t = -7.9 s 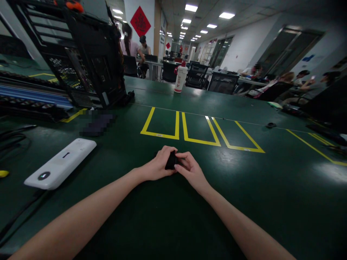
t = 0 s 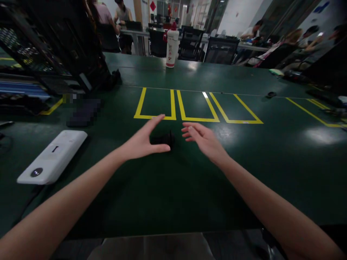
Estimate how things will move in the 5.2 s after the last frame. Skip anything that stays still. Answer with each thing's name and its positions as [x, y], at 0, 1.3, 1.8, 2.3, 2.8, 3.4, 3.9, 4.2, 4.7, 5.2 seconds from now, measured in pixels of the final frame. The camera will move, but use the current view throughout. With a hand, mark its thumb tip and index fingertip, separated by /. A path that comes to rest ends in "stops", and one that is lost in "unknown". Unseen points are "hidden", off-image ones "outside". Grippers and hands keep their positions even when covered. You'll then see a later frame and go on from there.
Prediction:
small black plastic part: [163, 139] [168, 139] [169, 139] [168, 142] [171, 143] [169, 141] stops
left hand: [146, 150]/[144, 118] [149, 147]/[151, 129] [148, 147]/[150, 128] [148, 146]/[149, 128] [150, 150]/[151, 129] stops
right hand: [165, 126]/[158, 122] [148, 139]/[145, 132] [147, 137]/[147, 133] [146, 143]/[145, 132] stops

